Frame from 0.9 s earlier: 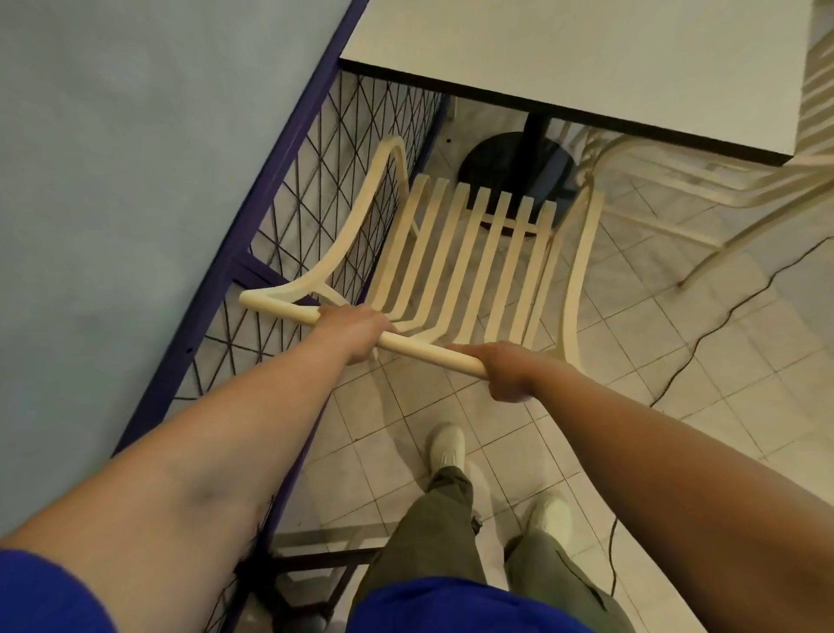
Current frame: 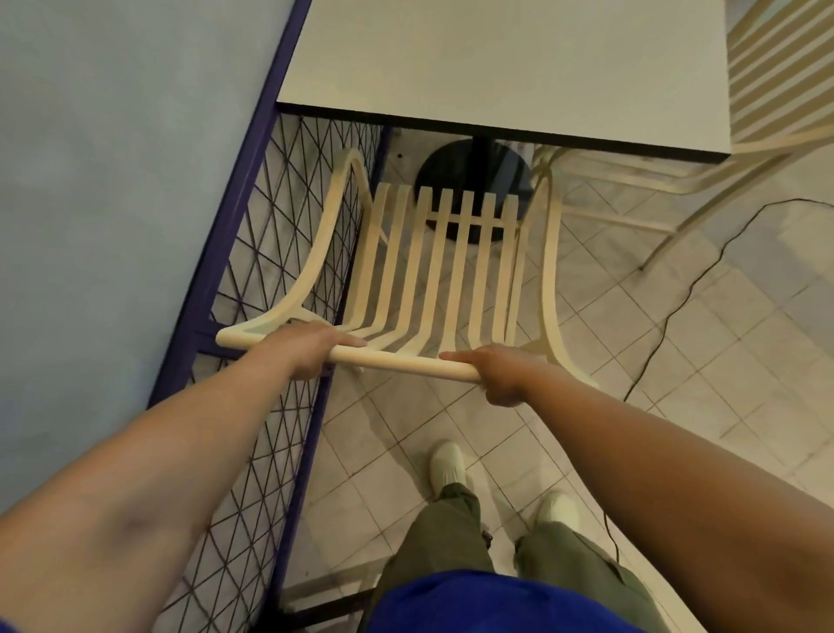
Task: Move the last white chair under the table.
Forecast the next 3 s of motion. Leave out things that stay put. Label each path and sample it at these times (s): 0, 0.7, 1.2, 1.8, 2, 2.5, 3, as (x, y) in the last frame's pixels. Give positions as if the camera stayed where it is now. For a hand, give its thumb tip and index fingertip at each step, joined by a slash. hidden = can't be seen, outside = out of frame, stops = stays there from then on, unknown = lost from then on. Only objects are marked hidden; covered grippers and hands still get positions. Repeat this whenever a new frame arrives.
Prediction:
left hand: (325, 359)/(372, 340) (319, 355)/(370, 331) (314, 354)/(367, 332) (306, 354)/(365, 333) (327, 364)/(362, 333) (400, 344)/(387, 322) (477, 307)/(439, 297)
right hand: (488, 391)/(442, 350) (482, 374)/(438, 340) (480, 379)/(436, 341) (478, 376)/(434, 339) (468, 380)/(436, 338) (453, 341)/(455, 318) (503, 285)/(485, 265)

